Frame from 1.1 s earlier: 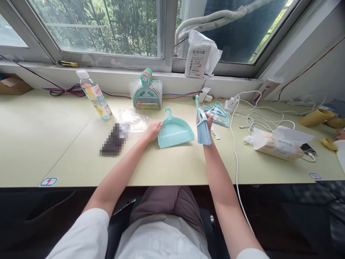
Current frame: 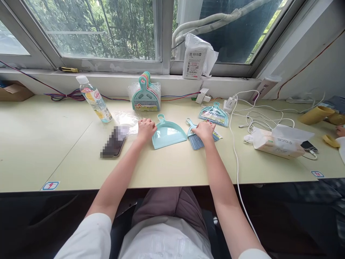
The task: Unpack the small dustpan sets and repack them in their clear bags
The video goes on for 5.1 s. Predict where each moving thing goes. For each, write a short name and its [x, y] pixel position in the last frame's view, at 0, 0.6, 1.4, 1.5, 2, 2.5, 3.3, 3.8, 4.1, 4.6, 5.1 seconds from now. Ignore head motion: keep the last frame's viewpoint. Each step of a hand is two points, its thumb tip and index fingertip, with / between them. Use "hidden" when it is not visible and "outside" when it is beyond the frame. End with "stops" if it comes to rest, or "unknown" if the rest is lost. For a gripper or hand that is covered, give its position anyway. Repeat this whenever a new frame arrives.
mint green dustpan: [168, 134] [181, 140] [180, 142] [180, 141] [177, 130] [165, 121] [162, 120] [164, 121] [167, 125] [169, 124] [168, 119]
mint hand brush with blue bristles: [195, 135] [180, 137] [179, 141] [180, 140] [177, 129] [165, 120] [162, 120] [163, 120] [167, 122] [169, 121] [167, 116]
colorful paper label: [217, 136] [217, 136] [217, 136] [217, 136] [217, 136] [202, 126] [193, 128] [192, 119] [170, 131] [171, 131] [172, 126]
left hand: [156, 126]/[155, 131] [173, 134]/[171, 137] [164, 133]/[169, 134] [164, 134]/[169, 134] [172, 125]/[171, 118] [159, 121]/[158, 118] [155, 120]/[154, 117] [156, 120]/[155, 118] [161, 120]/[162, 120] [167, 129]/[164, 120] [165, 123]/[160, 115]
right hand: [194, 129]/[197, 130] [178, 130]/[180, 130] [173, 134]/[176, 135] [173, 135]/[176, 135] [176, 122]/[179, 123] [193, 128]/[193, 122] [195, 133]/[197, 128] [191, 122]/[192, 119] [177, 129]/[174, 127] [178, 127]/[178, 121] [172, 124]/[174, 123]

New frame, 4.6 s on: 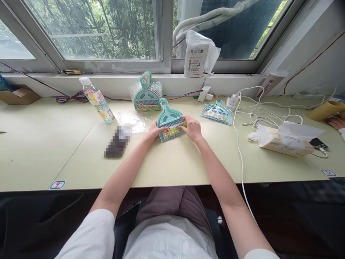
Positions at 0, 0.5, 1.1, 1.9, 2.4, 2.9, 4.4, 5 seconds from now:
mint green dustpan: [171, 123] [170, 118] [171, 122] [173, 119] [172, 120] [172, 114] stops
mint hand brush with blue bristles: [171, 120] [169, 115] [169, 119] [171, 117] [169, 117] [170, 111] stops
colorful paper label: [174, 130] [174, 124] [177, 125] [179, 121] [175, 124] [177, 119] stops
clear plastic bag: [133, 122] [133, 122] [135, 123] [145, 103] [150, 108] [148, 103] [165, 108] [167, 108]
left hand: [169, 128]/[166, 120] [167, 122]/[162, 115] [145, 128]/[144, 122] [150, 120]/[155, 115] [159, 123]/[162, 120] [145, 110]/[150, 108] [171, 125]/[164, 114] [172, 126]/[167, 118]

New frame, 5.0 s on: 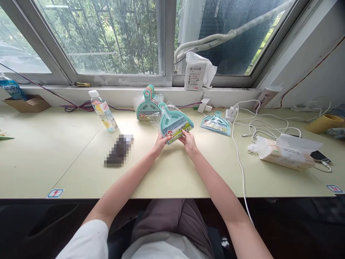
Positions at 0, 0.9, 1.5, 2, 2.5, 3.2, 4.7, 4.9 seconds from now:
mint green dustpan: [175, 123] [175, 122] [177, 120] [170, 127] [169, 125] [173, 123] [174, 123] [167, 121]
mint hand brush with blue bristles: [174, 121] [174, 119] [176, 118] [168, 124] [168, 122] [172, 120] [173, 121] [166, 119]
colorful paper label: [178, 131] [177, 129] [179, 127] [174, 133] [173, 132] [176, 130] [176, 130] [170, 128]
clear plastic bag: [168, 119] [173, 119] [173, 122] [164, 130] [165, 130] [173, 127] [173, 128] [167, 126]
left hand: [172, 136]/[168, 128] [170, 136]/[170, 127] [176, 137]/[182, 134] [138, 122]/[159, 120] [147, 123]/[165, 123] [167, 131]/[169, 126] [168, 135]/[165, 124] [162, 132]/[161, 125]
right hand: [182, 130]/[183, 129] [189, 125]/[187, 124] [183, 128]/[186, 125] [178, 132]/[179, 128] [177, 132]/[178, 128] [180, 131]/[182, 126] [180, 130]/[181, 128] [184, 129]/[182, 128]

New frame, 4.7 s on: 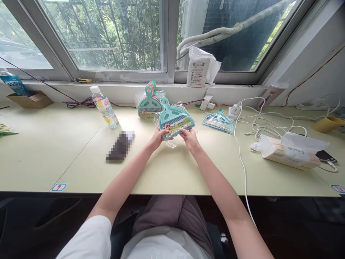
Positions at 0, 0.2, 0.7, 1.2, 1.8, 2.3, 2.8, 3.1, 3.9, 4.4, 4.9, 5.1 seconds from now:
mint green dustpan: [175, 120] [168, 119] [170, 122] [175, 128] [180, 122] [177, 123] [178, 123] [178, 124] [176, 124] [187, 123] [213, 119] [220, 117]
mint hand brush with blue bristles: [174, 118] [167, 116] [169, 119] [175, 125] [180, 120] [178, 121] [178, 121] [178, 122] [176, 121] [187, 121] [214, 117] [221, 116]
colorful paper label: [177, 127] [172, 126] [173, 128] [176, 134] [180, 128] [178, 130] [178, 130] [178, 131] [176, 130] [186, 129] [211, 123] [217, 122]
clear plastic bag: [175, 125] [168, 123] [169, 125] [175, 129] [179, 124] [177, 125] [177, 125] [177, 126] [175, 125] [187, 124] [212, 120] [219, 119]
left hand: [169, 132]/[166, 122] [163, 130]/[163, 122] [163, 132]/[165, 128] [168, 136]/[170, 130] [173, 134]/[168, 123] [173, 133]/[166, 122] [170, 131]/[164, 121] [170, 133]/[166, 133] [161, 132]/[164, 131] [167, 133]/[164, 128] [166, 136]/[167, 134] [166, 137]/[168, 134]
right hand: [181, 128]/[183, 125] [186, 126]/[184, 126] [187, 125]/[186, 126] [186, 129]/[188, 122] [190, 128]/[194, 120] [189, 127]/[192, 121] [189, 127]/[192, 121] [189, 128]/[193, 122] [188, 125]/[190, 121] [192, 128]/[199, 119] unknown

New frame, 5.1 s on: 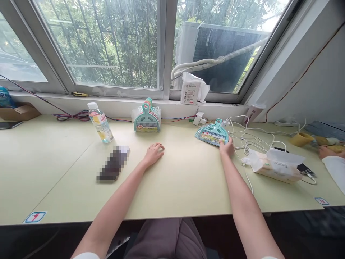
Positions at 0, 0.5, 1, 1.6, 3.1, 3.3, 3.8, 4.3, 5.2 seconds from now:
mint green dustpan: [147, 121] [147, 121] [147, 121] [147, 122] [167, 140] [173, 148] [163, 140] [170, 143] [177, 149]
mint hand brush with blue bristles: [147, 119] [147, 119] [147, 119] [147, 121] [166, 138] [172, 146] [162, 138] [169, 141] [175, 148]
colorful paper label: [147, 129] [147, 129] [147, 129] [146, 130] [166, 150] [173, 158] [169, 145] [177, 149] [185, 151]
clear plastic bag: [146, 122] [146, 122] [146, 122] [147, 124] [165, 143] [172, 151] [166, 141] [173, 143] [168, 143]
left hand: [163, 152]/[164, 150] [163, 152]/[165, 151] [162, 149]/[161, 142] [149, 144]/[151, 141] [152, 137]/[144, 132] [164, 144]/[164, 144] [154, 140]/[155, 140] [162, 147]/[164, 142] [153, 136]/[152, 132]
right hand: [221, 141]/[229, 138] [214, 138]/[222, 135] [205, 138]/[207, 134] [156, 128]/[159, 125] [179, 144]/[178, 145] [184, 145]/[183, 146] [172, 153]/[173, 157] [182, 147]/[182, 144] [184, 145]/[187, 141]

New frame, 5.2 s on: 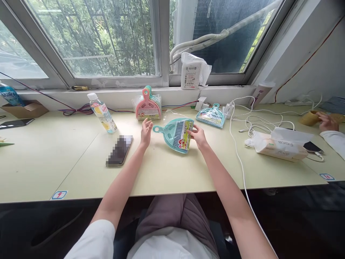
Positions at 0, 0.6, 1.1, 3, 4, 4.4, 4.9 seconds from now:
mint green dustpan: [177, 135] [182, 134] [181, 131] [168, 143] [167, 143] [190, 145] [186, 146]
mint hand brush with blue bristles: [175, 134] [180, 133] [179, 130] [204, 135] [198, 138] [188, 143] [185, 145]
colorful paper label: [185, 135] [189, 134] [184, 130] hidden hidden [204, 132] [204, 132]
clear plastic bag: [167, 127] [153, 128] [132, 135] stops
left hand: [153, 123]/[152, 120] [146, 124]/[145, 123] unknown
right hand: [185, 130]/[188, 126] [189, 129]/[193, 125] [191, 127]/[193, 125] [206, 126]/[205, 130] [196, 131]/[198, 131] [184, 137]/[186, 137] [178, 141]/[179, 141]

